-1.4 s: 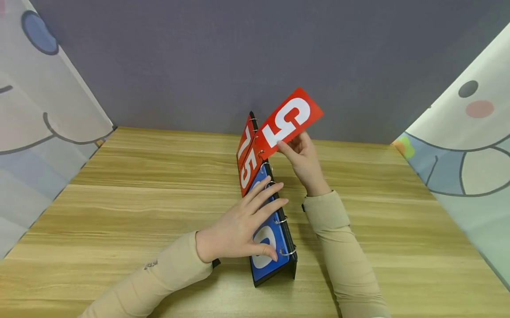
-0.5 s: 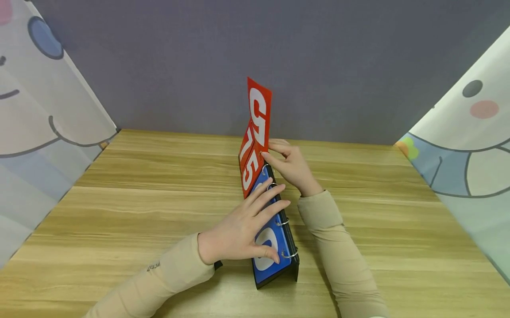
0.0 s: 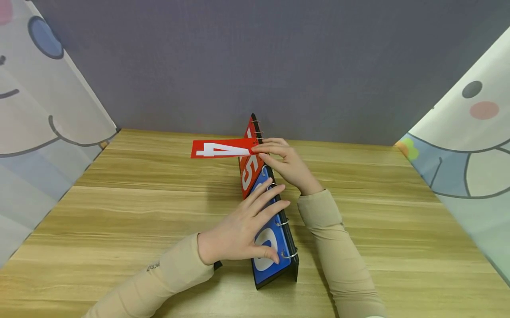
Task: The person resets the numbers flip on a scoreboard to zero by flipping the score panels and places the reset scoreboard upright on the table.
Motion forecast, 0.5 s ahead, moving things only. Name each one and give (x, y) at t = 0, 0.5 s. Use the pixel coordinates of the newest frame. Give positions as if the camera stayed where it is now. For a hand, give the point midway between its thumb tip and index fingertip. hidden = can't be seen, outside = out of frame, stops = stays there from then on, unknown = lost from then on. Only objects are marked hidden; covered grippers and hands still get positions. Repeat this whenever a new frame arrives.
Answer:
red score card with 5 and 4: (225, 148) (250, 172)

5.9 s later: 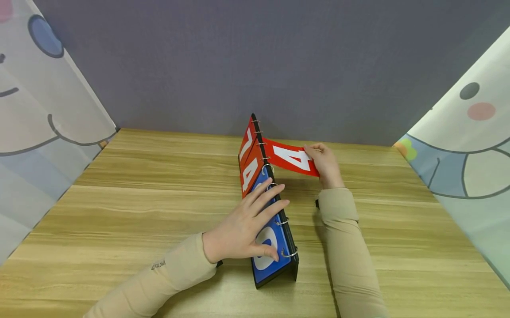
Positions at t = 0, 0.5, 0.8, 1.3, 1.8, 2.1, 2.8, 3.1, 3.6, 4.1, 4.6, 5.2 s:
red score card with 4 and 3: (290, 157) (297, 137) (297, 133) (288, 126) (278, 117) (270, 114) (225, 145) (226, 157) (251, 171) stops
right hand: (307, 146) (328, 119) (322, 116) (296, 122) (267, 138) (261, 145) (253, 155) (254, 157) (256, 158) (275, 142) (273, 155) (271, 154)

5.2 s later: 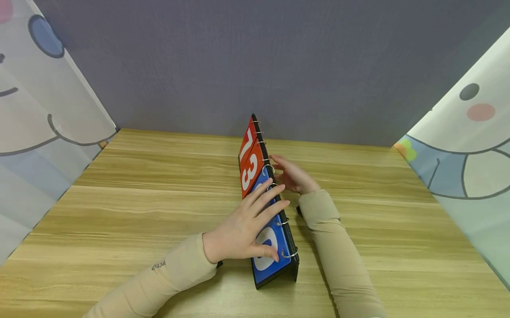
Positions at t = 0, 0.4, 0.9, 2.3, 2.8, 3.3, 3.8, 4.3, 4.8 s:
red score card with 3 and 2: hidden hidden (274, 158) (285, 161) (293, 157) (297, 139) (290, 129) (277, 117) (227, 140)
right hand: (271, 155) (272, 158) (286, 154) (300, 152) (310, 141) (328, 119) (300, 122) (264, 147) (253, 155)

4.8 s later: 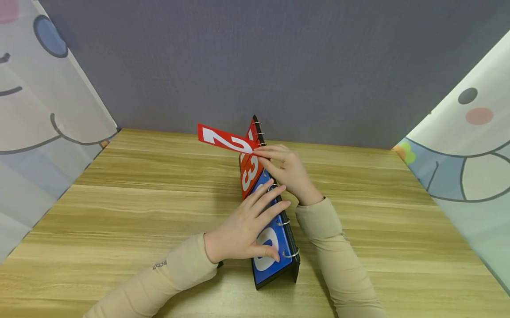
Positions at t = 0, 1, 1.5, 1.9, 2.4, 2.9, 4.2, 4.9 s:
red score card with 3 and 2: (228, 140) (253, 173) stops
right hand: (254, 155) (264, 149) (278, 149) (278, 153) (274, 159) (272, 161) (300, 151) (312, 143)

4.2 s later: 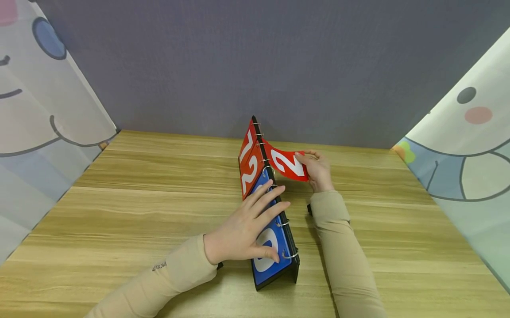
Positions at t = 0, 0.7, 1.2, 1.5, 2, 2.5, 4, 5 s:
red score card with 2 and 1: (287, 163) (291, 157) (298, 140) (293, 126) (283, 120) (230, 143) (252, 173) (252, 173)
right hand: (299, 151) (311, 143) (323, 124) (290, 133) (271, 143) (260, 156) (280, 145) (272, 160)

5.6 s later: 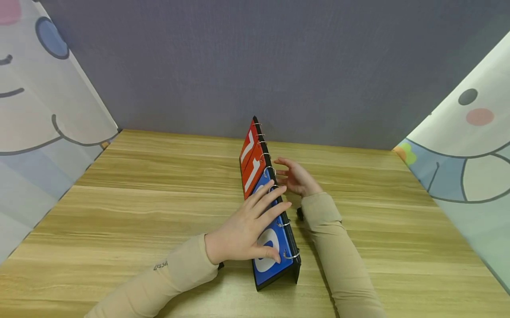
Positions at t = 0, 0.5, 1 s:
red score card with 1 and 0: hidden (272, 159) (287, 159)
right hand: (275, 161) (280, 159) (306, 147)

